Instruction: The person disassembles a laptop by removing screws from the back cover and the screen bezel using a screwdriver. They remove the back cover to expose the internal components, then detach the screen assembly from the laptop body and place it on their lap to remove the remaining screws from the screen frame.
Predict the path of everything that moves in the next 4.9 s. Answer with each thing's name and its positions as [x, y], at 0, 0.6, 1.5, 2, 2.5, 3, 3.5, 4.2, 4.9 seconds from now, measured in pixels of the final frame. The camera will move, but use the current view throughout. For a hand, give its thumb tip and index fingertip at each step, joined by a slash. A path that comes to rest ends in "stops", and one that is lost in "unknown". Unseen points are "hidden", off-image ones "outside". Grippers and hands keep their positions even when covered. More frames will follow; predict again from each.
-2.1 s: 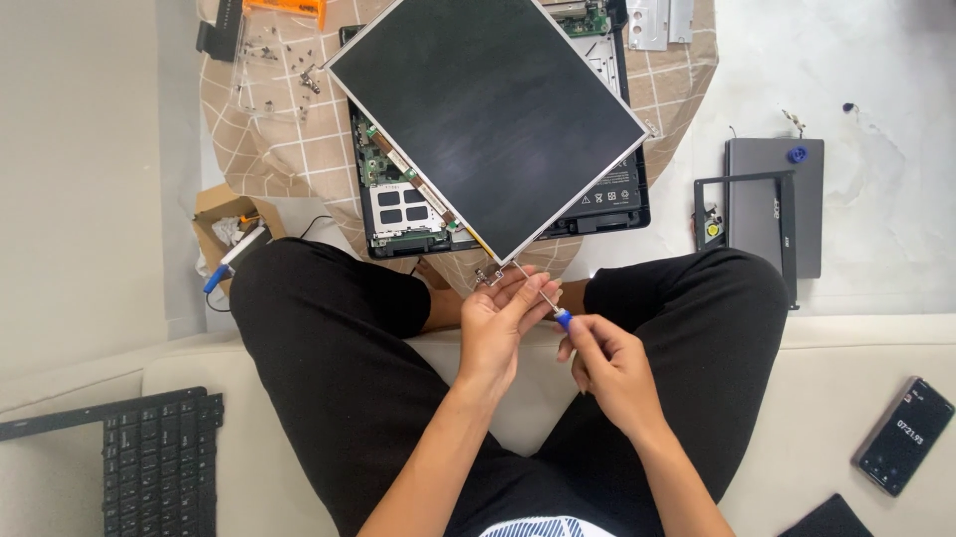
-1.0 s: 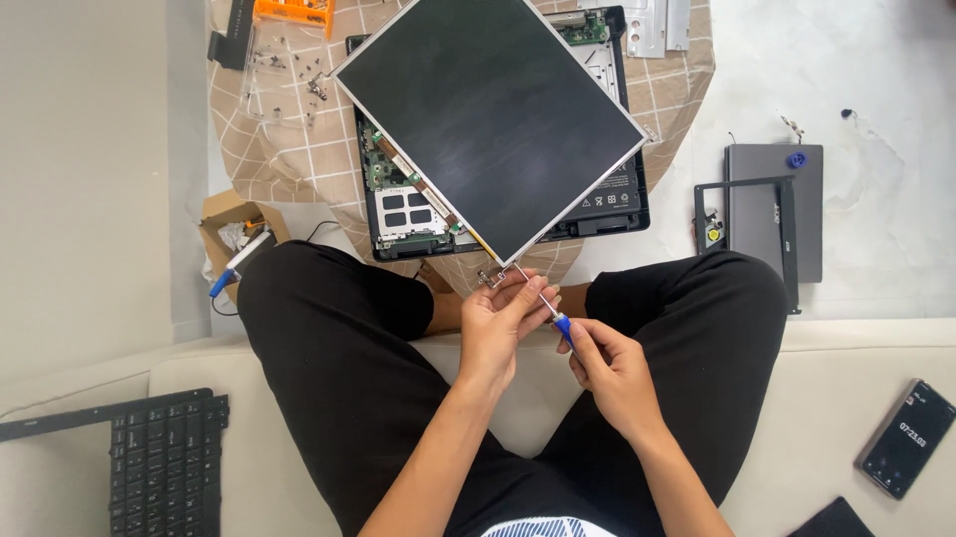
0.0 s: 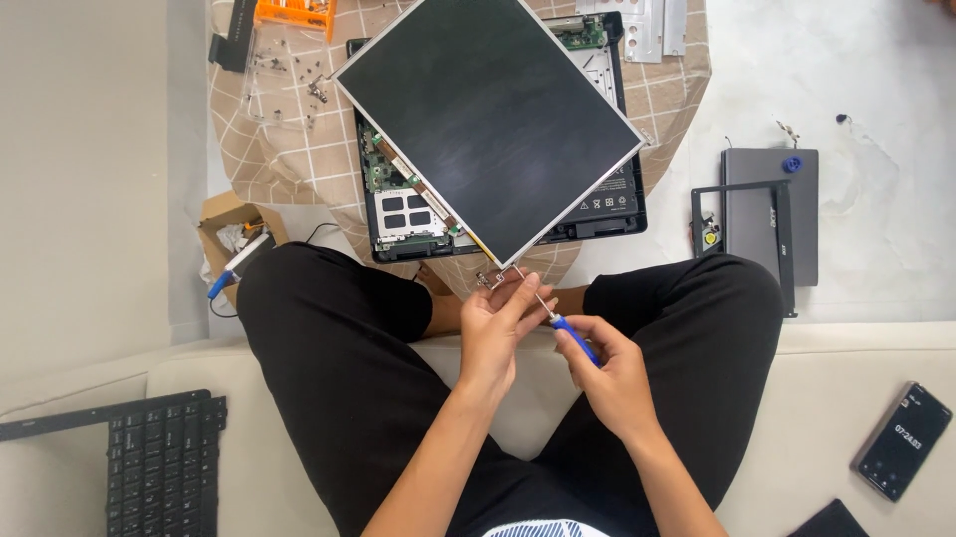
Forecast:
blue-handled screwdriver: [559, 322] [557, 323] [570, 361] [571, 336] [566, 310] [659, 262] [683, 229] [689, 217] [691, 215]
left hand: [535, 276]/[526, 271] [529, 277]/[525, 266] [514, 311]/[516, 315] [202, 84]/[213, 75] [244, 74]/[244, 72] [482, 255]/[481, 262] [646, 137]/[675, 103] [630, 137]/[655, 117] [629, 138]/[653, 119]
right hand: [559, 337]/[556, 324] [559, 339]/[551, 331] [573, 374]/[564, 364] [579, 351]/[569, 347] [573, 324]/[564, 317] [660, 272]/[653, 266] [691, 232]/[674, 235] [699, 219]/[686, 216] [703, 216]/[689, 214]

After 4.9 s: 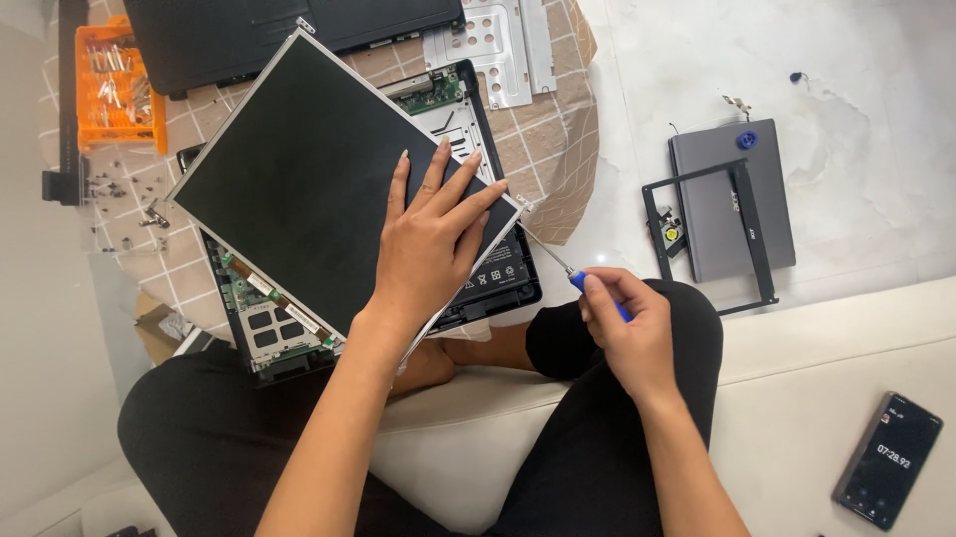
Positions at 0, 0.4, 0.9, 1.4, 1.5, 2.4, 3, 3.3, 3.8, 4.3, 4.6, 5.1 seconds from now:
right hand: [590, 280]/[577, 276] [569, 287]/[582, 263] [556, 288]/[574, 280] [578, 270]/[572, 305] [567, 276]/[574, 281] [567, 288]/[560, 262] [586, 290]/[588, 282] [620, 307]/[635, 282] [651, 303]/[632, 304] [640, 302]/[622, 303] stops

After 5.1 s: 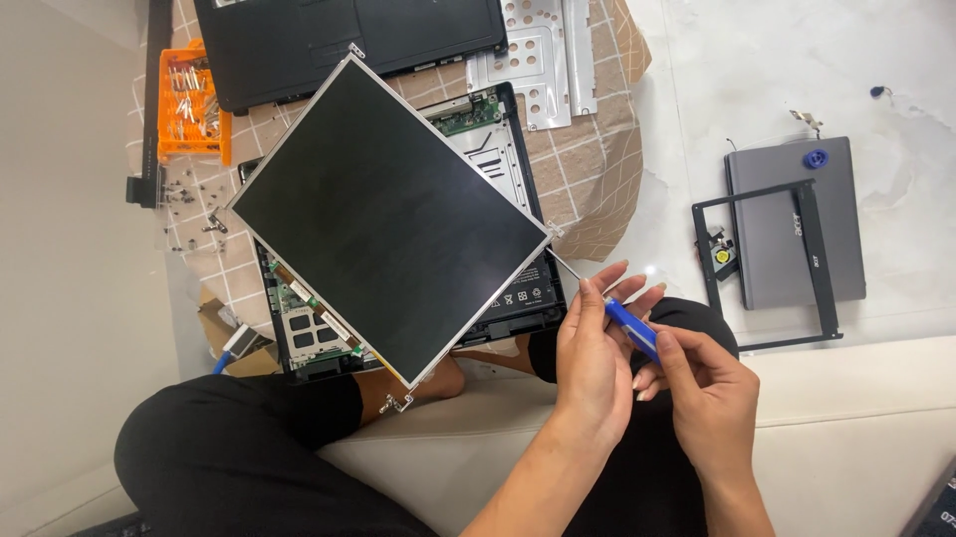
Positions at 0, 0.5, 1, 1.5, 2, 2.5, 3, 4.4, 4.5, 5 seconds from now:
blue-handled screwdriver: [612, 307] [614, 305] [618, 334] [582, 357] [447, 462] [431, 471] [422, 488] [424, 472] stops
silver-framed laptop LCD panel: [388, 221] [388, 221] [388, 221] [363, 245] [323, 257] [306, 270] stops
left hand: [582, 278]/[622, 268] [600, 288]/[623, 287] [606, 314]/[634, 317] [387, 392]/[407, 340] [295, 418]/[327, 387] [246, 434]/[281, 398] [388, 455]/[415, 435] [398, 431]/[417, 422] [399, 431]/[418, 422] [410, 430]/[425, 420]
right hand: [660, 336]/[644, 333] [663, 345]/[670, 322] [657, 372]/[653, 344] [591, 407]/[575, 375] [451, 509]/[443, 472] [432, 519]/[428, 482] [417, 536]/[417, 501] [432, 521]/[422, 492] [423, 529]/[413, 500] [434, 525]/[421, 505]

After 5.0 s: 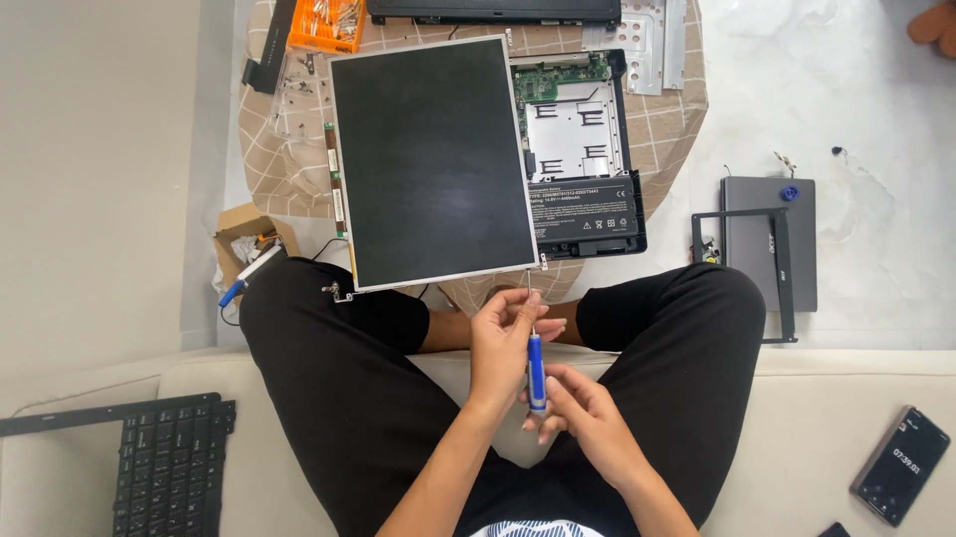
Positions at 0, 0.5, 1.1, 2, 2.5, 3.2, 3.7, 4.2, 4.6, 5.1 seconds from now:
blue-handled screwdriver: [533, 343] [546, 344] [541, 350] [526, 342] [533, 329] [605, 330] [632, 325] [775, 226] [764, 102] [600, 356]
silver-framed laptop LCD panel: [433, 164] [433, 164] [433, 164] [433, 164] [433, 164] [427, 166] [438, 142] [525, 157] [487, 178] [461, 179]
left hand: [538, 296]/[539, 297] [543, 296]/[537, 296] [533, 291]/[537, 288] [257, 84]/[266, 95] [277, 96]/[277, 88] [347, 215]/[341, 220] [352, 248]/[361, 247] [429, 328]/[456, 329] [375, 252]/[387, 225] [466, 263]/[463, 243]
right hand: [546, 381]/[522, 375] [540, 387]/[544, 378] [547, 389]/[532, 380] [535, 380]/[521, 372] [540, 368]/[526, 358] [592, 366]/[581, 347] [589, 338]/[583, 326] [704, 231]/[682, 212] [785, 39]/[713, 66] [596, 363]/[574, 346]

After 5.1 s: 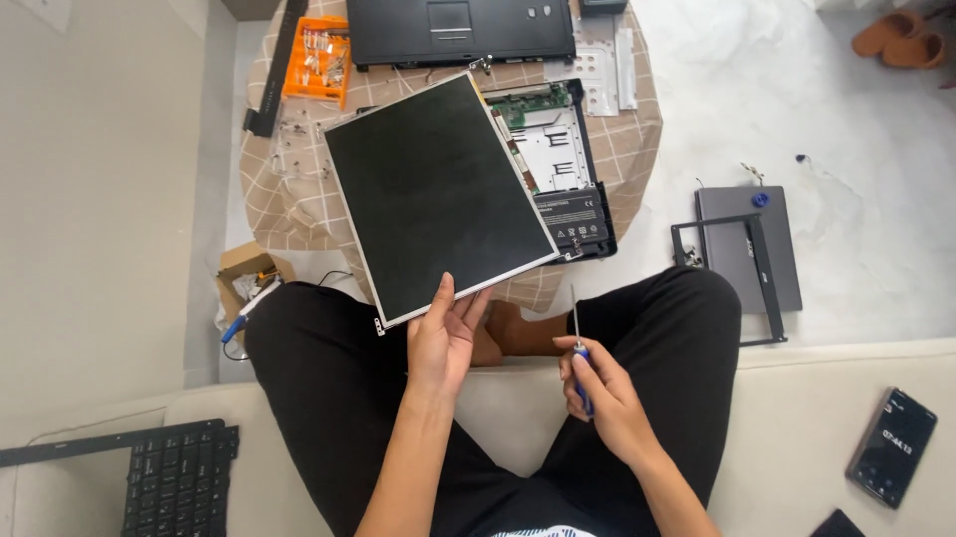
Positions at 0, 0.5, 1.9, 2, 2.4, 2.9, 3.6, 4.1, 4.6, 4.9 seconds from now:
silver-framed laptop LCD panel: [439, 198] [462, 197] stops
left hand: [447, 271]/[443, 254] [474, 276]/[481, 276] [550, 266]/[566, 277] [552, 267]/[567, 277] [555, 267]/[573, 279] [554, 266]/[571, 279] [579, 294]/[588, 288] [584, 292]/[580, 290] [583, 292]/[583, 288] [572, 288]/[575, 290]
right hand: [576, 358]/[556, 345] [580, 354]/[565, 340] [579, 344]/[567, 330] [579, 342]/[579, 328] [592, 330]/[567, 343] [586, 335]/[575, 336] [591, 355]/[577, 355] [599, 354]/[579, 360] [590, 358]/[576, 351] [589, 369]/[575, 358]

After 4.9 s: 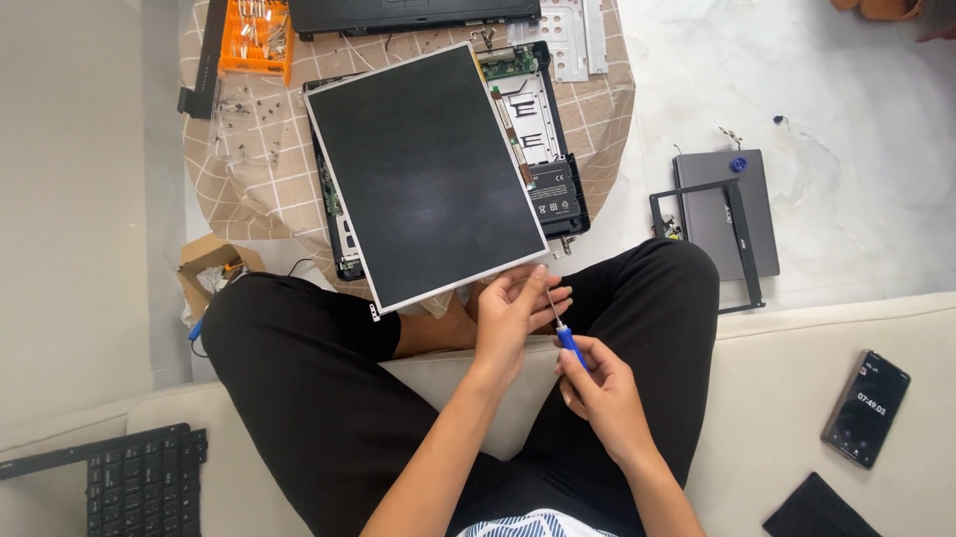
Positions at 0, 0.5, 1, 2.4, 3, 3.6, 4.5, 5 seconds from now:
blue-handled screwdriver: [563, 333] [536, 353] [523, 330] [531, 336] [530, 336] [536, 335] [529, 336] [525, 339]
left hand: [543, 269]/[547, 271] [314, 176]/[337, 195] [220, 124]/[223, 129] [478, 265]/[503, 272] [479, 266]/[502, 274] [487, 266]/[504, 273] [519, 293]/[515, 292] [515, 295]/[512, 291]
right hand: [563, 353]/[550, 342] [539, 376]/[527, 367] [527, 351]/[514, 341] [532, 346]/[521, 363] [527, 347]/[516, 359] [531, 332]/[528, 339] [515, 360]/[528, 349] [521, 357]/[521, 359]

